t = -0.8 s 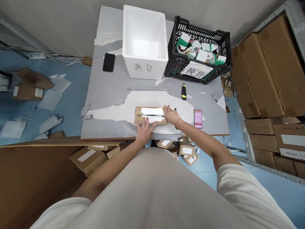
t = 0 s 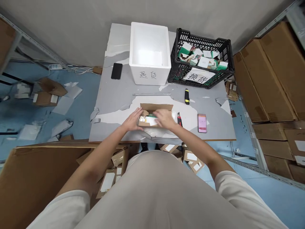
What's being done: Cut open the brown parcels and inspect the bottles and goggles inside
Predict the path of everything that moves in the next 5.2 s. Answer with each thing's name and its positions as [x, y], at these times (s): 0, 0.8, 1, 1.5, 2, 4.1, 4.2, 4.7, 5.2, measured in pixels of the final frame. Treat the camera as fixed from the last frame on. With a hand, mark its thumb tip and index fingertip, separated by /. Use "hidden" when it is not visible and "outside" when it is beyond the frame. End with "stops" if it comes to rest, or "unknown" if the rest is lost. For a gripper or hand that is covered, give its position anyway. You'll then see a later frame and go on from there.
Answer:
crumpled white packing paper: hidden hidden hidden hidden hidden [153, 117] [152, 118] [155, 114] [139, 116]
left hand: [145, 130]/[143, 110] [143, 127]/[143, 112] [144, 127]/[144, 112] [141, 122]/[144, 114] [151, 122]/[148, 116] [149, 123]/[149, 124] [149, 122]/[150, 124] [150, 118]/[150, 114] [133, 114]/[141, 110]
right hand: [155, 119]/[155, 111] [167, 126]/[163, 121] [168, 125]/[164, 124] [167, 128]/[160, 123] [168, 117]/[166, 112] [154, 119]/[154, 116] [154, 118]/[154, 116] [159, 115]/[161, 115] [139, 111]/[144, 119]

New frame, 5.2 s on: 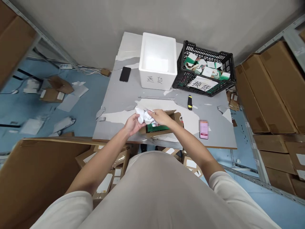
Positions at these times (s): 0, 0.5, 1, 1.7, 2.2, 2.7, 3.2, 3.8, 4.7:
brown cardboard parcel: [162, 124] [162, 124] [162, 124] [162, 125] [168, 115] [156, 102] [158, 107] [161, 108] [161, 108]
crumpled white packing paper: [145, 117] [117, 126] [131, 122] stops
green and white product box: [158, 128] [158, 128] [158, 128] [159, 126] [159, 114] [185, 102] [166, 125] stops
left hand: [141, 114]/[147, 111] [114, 124]/[114, 124] [129, 131]/[129, 120] [149, 133]/[151, 134] [153, 123]/[154, 125] [147, 111]/[150, 114] [150, 117]/[148, 104] [149, 120]/[145, 110] [167, 131]/[163, 114]
right hand: [146, 112]/[150, 120] [120, 123]/[125, 124] [145, 127]/[143, 128] [154, 128]/[149, 124] [162, 120]/[156, 115] [183, 115]/[190, 99] [165, 131]/[165, 124] [165, 131]/[167, 123] [171, 126]/[166, 119]

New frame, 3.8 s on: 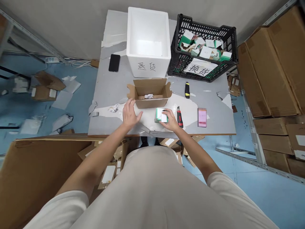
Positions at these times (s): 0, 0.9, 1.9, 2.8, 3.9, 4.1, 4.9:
pink bottle: hidden [161, 113] [161, 113] [169, 103] [168, 106] [165, 108] [165, 107]
left hand: [142, 112]/[137, 101] [162, 122]/[157, 104] [158, 121]/[157, 106] [164, 128]/[159, 113] [155, 126]/[160, 119] [154, 124]/[164, 120] [155, 124]/[157, 119]
right hand: [160, 122]/[162, 114] [166, 117]/[160, 109] [166, 115]/[158, 108] [178, 77]/[173, 72] [181, 82]/[173, 78] [175, 87]/[172, 82] [178, 89]/[174, 82]

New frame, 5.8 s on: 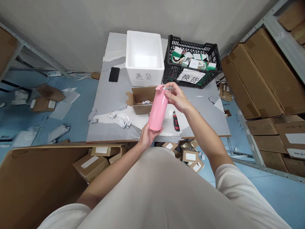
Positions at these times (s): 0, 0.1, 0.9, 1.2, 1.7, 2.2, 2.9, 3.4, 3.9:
pink bottle: [159, 108] [159, 108] [161, 110] [156, 108] [158, 114] [155, 114] hidden hidden hidden
left hand: [149, 122]/[157, 120] [148, 122]/[156, 120] [158, 125]/[150, 110] [156, 126]/[150, 111] [156, 126]/[152, 112] [155, 125]/[153, 112] [155, 126]/[150, 116] [155, 125]/[152, 115] [155, 124]/[156, 116]
right hand: [166, 92]/[165, 89] [166, 91]/[165, 88] [163, 106]/[164, 98] [160, 106]/[161, 98] [162, 120]/[162, 111] [158, 117]/[154, 111] [157, 123]/[156, 120] [160, 124]/[159, 118] [157, 126]/[156, 117]

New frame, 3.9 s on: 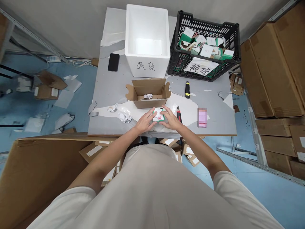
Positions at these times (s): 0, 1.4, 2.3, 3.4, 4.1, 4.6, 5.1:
brown cardboard parcel: [149, 94] [150, 94] [149, 90] [149, 96] [151, 110] stops
green and white product box: [159, 115] [220, 28] outside [187, 37] stops
left hand: [156, 122]/[158, 113] [142, 111]/[141, 103] [139, 108]/[140, 104] [139, 113]/[134, 107] [137, 117]/[137, 114] [137, 122]/[136, 117] [136, 110]/[134, 110]
right hand: [159, 124]/[158, 114] [236, 31]/outside [192, 11]/outside [168, 105]/[167, 100] [167, 115]/[165, 113] [166, 121]/[167, 119] [166, 108]/[168, 111]

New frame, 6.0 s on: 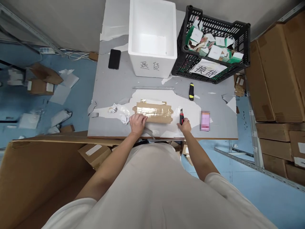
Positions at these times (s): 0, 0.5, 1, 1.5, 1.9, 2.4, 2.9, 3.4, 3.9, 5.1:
brown cardboard parcel: [153, 113] [151, 112] [152, 111] [153, 112] [153, 112] [153, 113] [154, 112] [153, 113] [153, 114] [213, 139]
red and black utility knife: [182, 117] [145, 111] [149, 111] [175, 115] [180, 116] [196, 110] [186, 118] [185, 119] [185, 119] hidden
left hand: [146, 117]/[144, 117] [146, 125]/[148, 117] [144, 125]/[147, 117] [143, 122]/[147, 117] [142, 122]/[147, 117] [145, 123]/[147, 117] [145, 124]/[147, 118] [134, 123]/[128, 113] unknown
right hand: [178, 124]/[183, 120] [155, 115]/[147, 108] [154, 115]/[145, 111] [183, 115]/[171, 113] [190, 118]/[176, 114] [197, 117]/[198, 109] [182, 125]/[186, 119] unknown

